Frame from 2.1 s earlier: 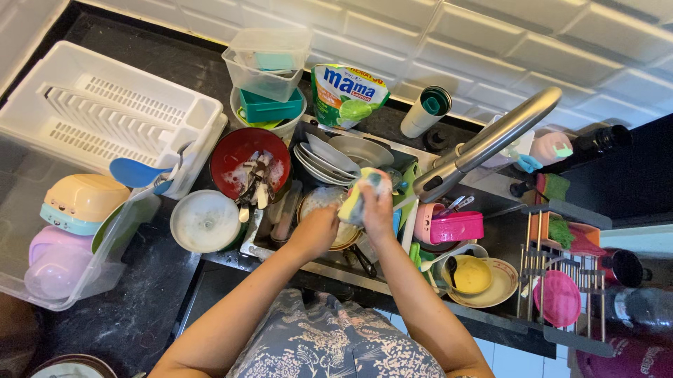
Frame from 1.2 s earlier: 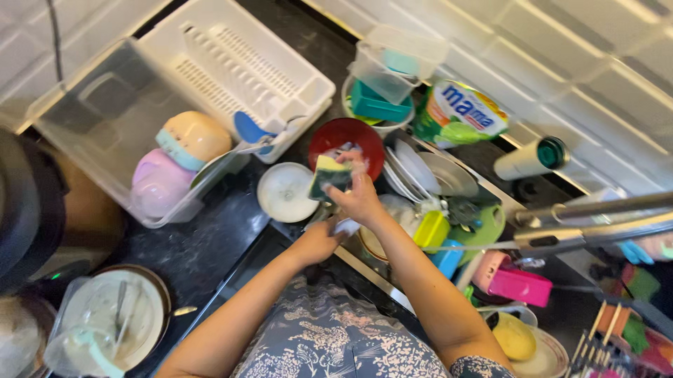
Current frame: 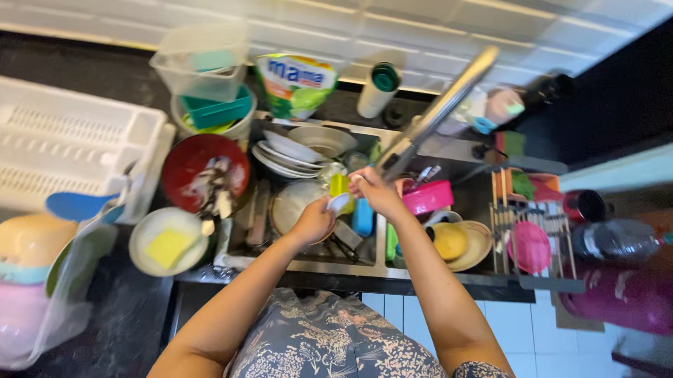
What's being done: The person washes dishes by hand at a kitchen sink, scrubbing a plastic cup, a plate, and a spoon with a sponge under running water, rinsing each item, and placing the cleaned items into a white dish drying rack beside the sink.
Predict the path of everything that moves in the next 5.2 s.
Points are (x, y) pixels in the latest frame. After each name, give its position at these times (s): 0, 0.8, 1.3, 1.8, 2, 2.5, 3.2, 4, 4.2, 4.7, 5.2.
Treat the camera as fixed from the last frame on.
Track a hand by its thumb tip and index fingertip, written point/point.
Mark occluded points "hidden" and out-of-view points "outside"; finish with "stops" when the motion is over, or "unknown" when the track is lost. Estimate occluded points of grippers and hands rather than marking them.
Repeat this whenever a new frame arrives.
small white plastic spoon: (338, 203) hidden hidden hidden hidden hidden (353, 189) (354, 192) (358, 193) (358, 193) (338, 179)
left hand: (333, 211)/(338, 210) (354, 203)/(359, 205) (353, 199)/(359, 200) (349, 193)/(354, 202) (350, 195)/(357, 186) (349, 187)/(356, 188) (342, 179)/(360, 187) (353, 194)/(357, 197) (359, 194)/(354, 200) (348, 202)/(351, 207) (324, 183)/(321, 182)
right hand: (354, 175)/(350, 177) (353, 184)/(355, 188) (350, 186)/(349, 182) (355, 177)/(360, 175) (350, 182)/(356, 178) (359, 172)/(357, 170) (358, 179)/(358, 175) (359, 177)/(364, 182) (370, 188)/(367, 187) (371, 182)/(369, 188) (354, 192)/(357, 189)

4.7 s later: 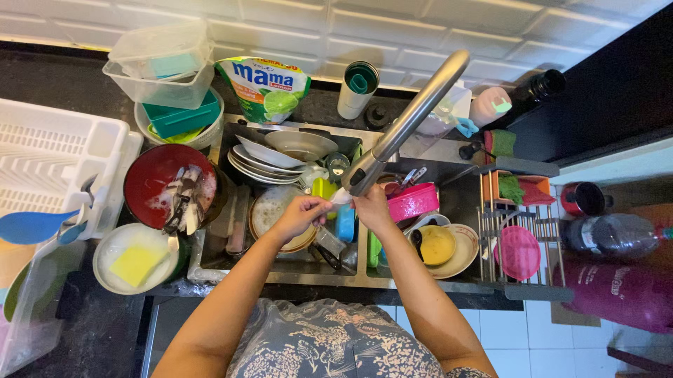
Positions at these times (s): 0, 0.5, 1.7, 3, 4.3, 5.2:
small white plastic spoon: (338, 198) (313, 185) (329, 190) (326, 187) (305, 190) (312, 184)
left hand: (327, 208)/(330, 213) (302, 189)/(300, 187) (329, 194)/(335, 197) (328, 187)/(340, 189) (313, 192)/(321, 186) (334, 207)/(330, 203)
right hand: (349, 187)/(348, 194) (329, 199)/(333, 196) (340, 220)/(348, 215) (343, 215)/(350, 213) (328, 203)/(325, 200) (337, 206)/(328, 192)

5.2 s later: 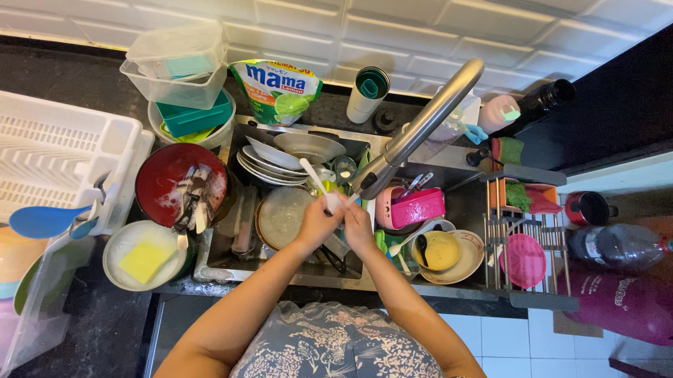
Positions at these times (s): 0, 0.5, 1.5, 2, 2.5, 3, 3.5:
small white plastic spoon: (320, 185) (322, 187) (326, 201) (320, 197) (322, 201) (296, 199) (193, 185)
left hand: (340, 208)/(337, 204) (324, 199)/(332, 200) (322, 205)/(326, 206) (336, 202)/(339, 207) (329, 208)/(335, 214) (304, 214)/(305, 208) (233, 217)/(237, 207)
right hand: (344, 208)/(335, 194) (341, 204)/(341, 198) (350, 199)/(347, 188) (347, 205)/(350, 207) (342, 202)/(349, 205) (312, 209)/(305, 192) (225, 186)/(213, 179)

